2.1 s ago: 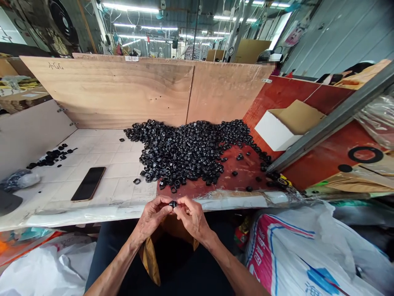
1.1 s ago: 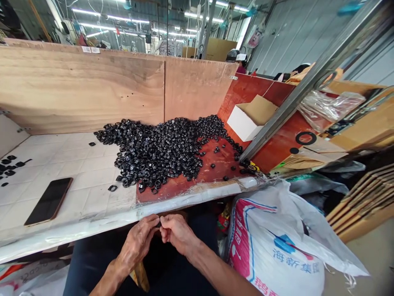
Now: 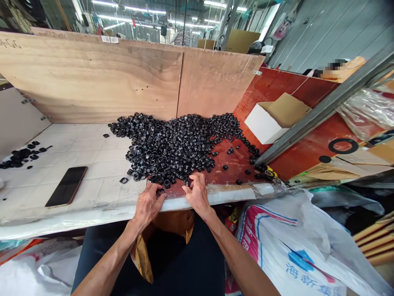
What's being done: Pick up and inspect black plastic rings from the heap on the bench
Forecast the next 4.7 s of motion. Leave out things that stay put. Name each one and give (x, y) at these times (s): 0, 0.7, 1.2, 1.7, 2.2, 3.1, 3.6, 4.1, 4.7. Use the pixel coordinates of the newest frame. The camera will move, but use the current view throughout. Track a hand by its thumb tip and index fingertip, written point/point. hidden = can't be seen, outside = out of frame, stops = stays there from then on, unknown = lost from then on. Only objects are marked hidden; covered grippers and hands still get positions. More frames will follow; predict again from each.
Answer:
black plastic ring: (160, 192) (156, 196) (163, 196) (164, 198) (163, 199) (161, 198) (160, 198) (159, 211) (157, 216)
left hand: (200, 193)/(199, 189) (201, 194)/(201, 192) (202, 197)/(199, 190) (203, 199)/(201, 193) (201, 199)/(201, 194) (199, 198)/(200, 194) (199, 198)/(199, 194) (200, 213)/(200, 206) (197, 218)/(198, 212)
right hand: (224, 186)/(225, 178) (214, 191)/(211, 186) (207, 196)/(203, 191) (206, 197)/(203, 194) (205, 195)/(203, 188) (205, 194)/(201, 194) (204, 197)/(204, 201) (206, 208)/(204, 213) (202, 218)/(200, 215)

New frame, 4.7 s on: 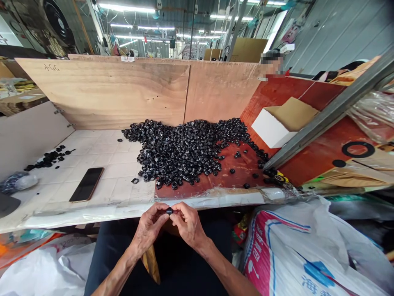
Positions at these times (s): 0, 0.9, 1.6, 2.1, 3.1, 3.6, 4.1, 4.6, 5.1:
black plastic ring: hidden (173, 188) (176, 189) (176, 190) (176, 193) (177, 195) (178, 193) (177, 195) (172, 214)
left hand: (205, 216)/(206, 210) (214, 191)/(209, 186) (211, 193)/(210, 188) (211, 196)/(209, 190) (212, 197)/(211, 193) (212, 197)/(211, 192) (213, 198)/(212, 194) (212, 197)/(212, 194) (211, 220)/(210, 215)
right hand: (209, 217)/(208, 214) (228, 186)/(228, 182) (219, 193)/(216, 186) (215, 194)/(211, 190) (214, 194)/(211, 194) (216, 196)/(213, 190) (215, 195)/(214, 186) (215, 199)/(214, 197) (214, 217)/(212, 217)

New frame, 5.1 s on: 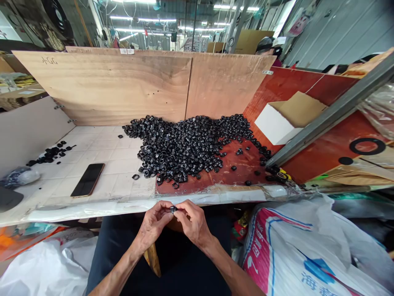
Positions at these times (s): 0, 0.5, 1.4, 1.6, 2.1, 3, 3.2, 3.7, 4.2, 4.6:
left hand: (211, 215)/(211, 210) (208, 219)/(214, 213) (212, 190)/(212, 185) (213, 191)/(214, 185) (215, 191)/(213, 185) stops
right hand: (214, 212)/(212, 213) (214, 215)/(216, 219) (223, 181)/(220, 180) (220, 183)/(217, 185) (218, 190)/(217, 187) (218, 189)/(217, 185) (219, 187)/(216, 187) (217, 187)/(216, 184) (219, 188)/(213, 185) (219, 189)/(216, 185)

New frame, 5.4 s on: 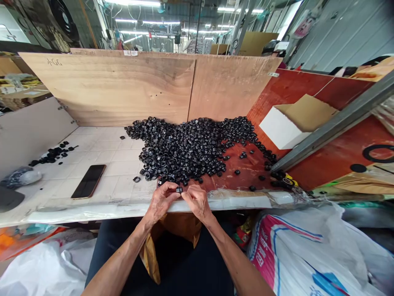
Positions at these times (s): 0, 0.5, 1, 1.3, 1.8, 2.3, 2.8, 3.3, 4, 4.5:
black plastic ring: (179, 190) (179, 190) (177, 203) (174, 209) (174, 212) hidden hidden hidden hidden hidden
left hand: (217, 194)/(214, 191) (218, 195)/(215, 190) (216, 211)/(213, 206) (214, 216)/(211, 210) (215, 222)/(212, 214) (211, 240)/(219, 234) (199, 184)/(200, 180) (204, 194)/(203, 187) (208, 197)/(209, 190) (208, 198)/(209, 191)
right hand: (221, 192)/(226, 202) (221, 192)/(219, 194) (219, 207)/(217, 207) (218, 210)/(216, 212) (217, 219)/(215, 217) (215, 219)/(219, 229) (221, 186)/(219, 185) (217, 191)/(215, 185) (211, 194)/(209, 189) (211, 194)/(210, 200)

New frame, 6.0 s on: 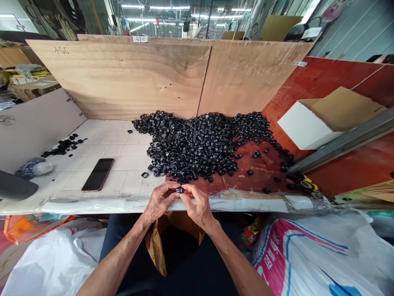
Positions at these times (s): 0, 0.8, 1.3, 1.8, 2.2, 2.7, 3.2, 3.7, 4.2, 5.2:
black plastic ring: (180, 190) (178, 180) (178, 179) (177, 186) (178, 187) (178, 206) (183, 210) hidden hidden hidden
black plastic ring: hidden hidden hidden hidden hidden hidden hidden (170, 177) (184, 181) (186, 191)
left hand: (216, 194)/(218, 188) (213, 190)/(214, 185) (213, 190)/(213, 185) (214, 191)/(215, 185) (214, 192)/(216, 187) (218, 214)/(219, 209) (219, 223)/(223, 216) (208, 184)/(210, 181) (224, 189)/(222, 184) (224, 194)/(224, 190)
right hand: (220, 194)/(218, 189) (216, 187)/(214, 188) (214, 187)/(211, 189) (218, 191)/(216, 189) (219, 191)/(217, 193) (223, 210)/(219, 210) (225, 215)/(224, 216) (244, 184)/(242, 182) (231, 187)/(231, 186) (226, 189)/(225, 194)

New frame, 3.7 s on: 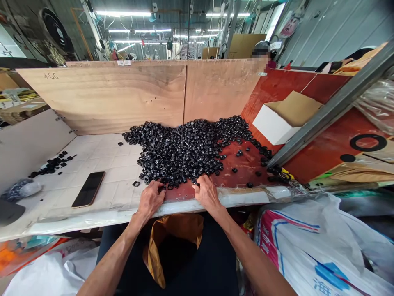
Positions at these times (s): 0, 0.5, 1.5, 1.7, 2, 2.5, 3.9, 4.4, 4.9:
black plastic ring: (161, 188) (175, 190) (177, 200) (180, 200) (179, 204) (177, 195) hidden hidden hidden
left hand: (199, 191)/(201, 188) (213, 193)/(212, 189) (214, 198)/(214, 195) (212, 198)/(212, 194) (213, 199)/(213, 194) (213, 196)/(214, 193) (208, 191)/(205, 187) (208, 191)/(208, 188) (213, 195)/(214, 191)
right hand: (234, 187)/(232, 185) (220, 191)/(220, 190) (215, 193)/(215, 198) (214, 194)/(212, 191) (215, 194)/(215, 197) (217, 196)/(216, 198) (222, 189)/(217, 183) (221, 188)/(218, 183) (232, 185)/(229, 179)

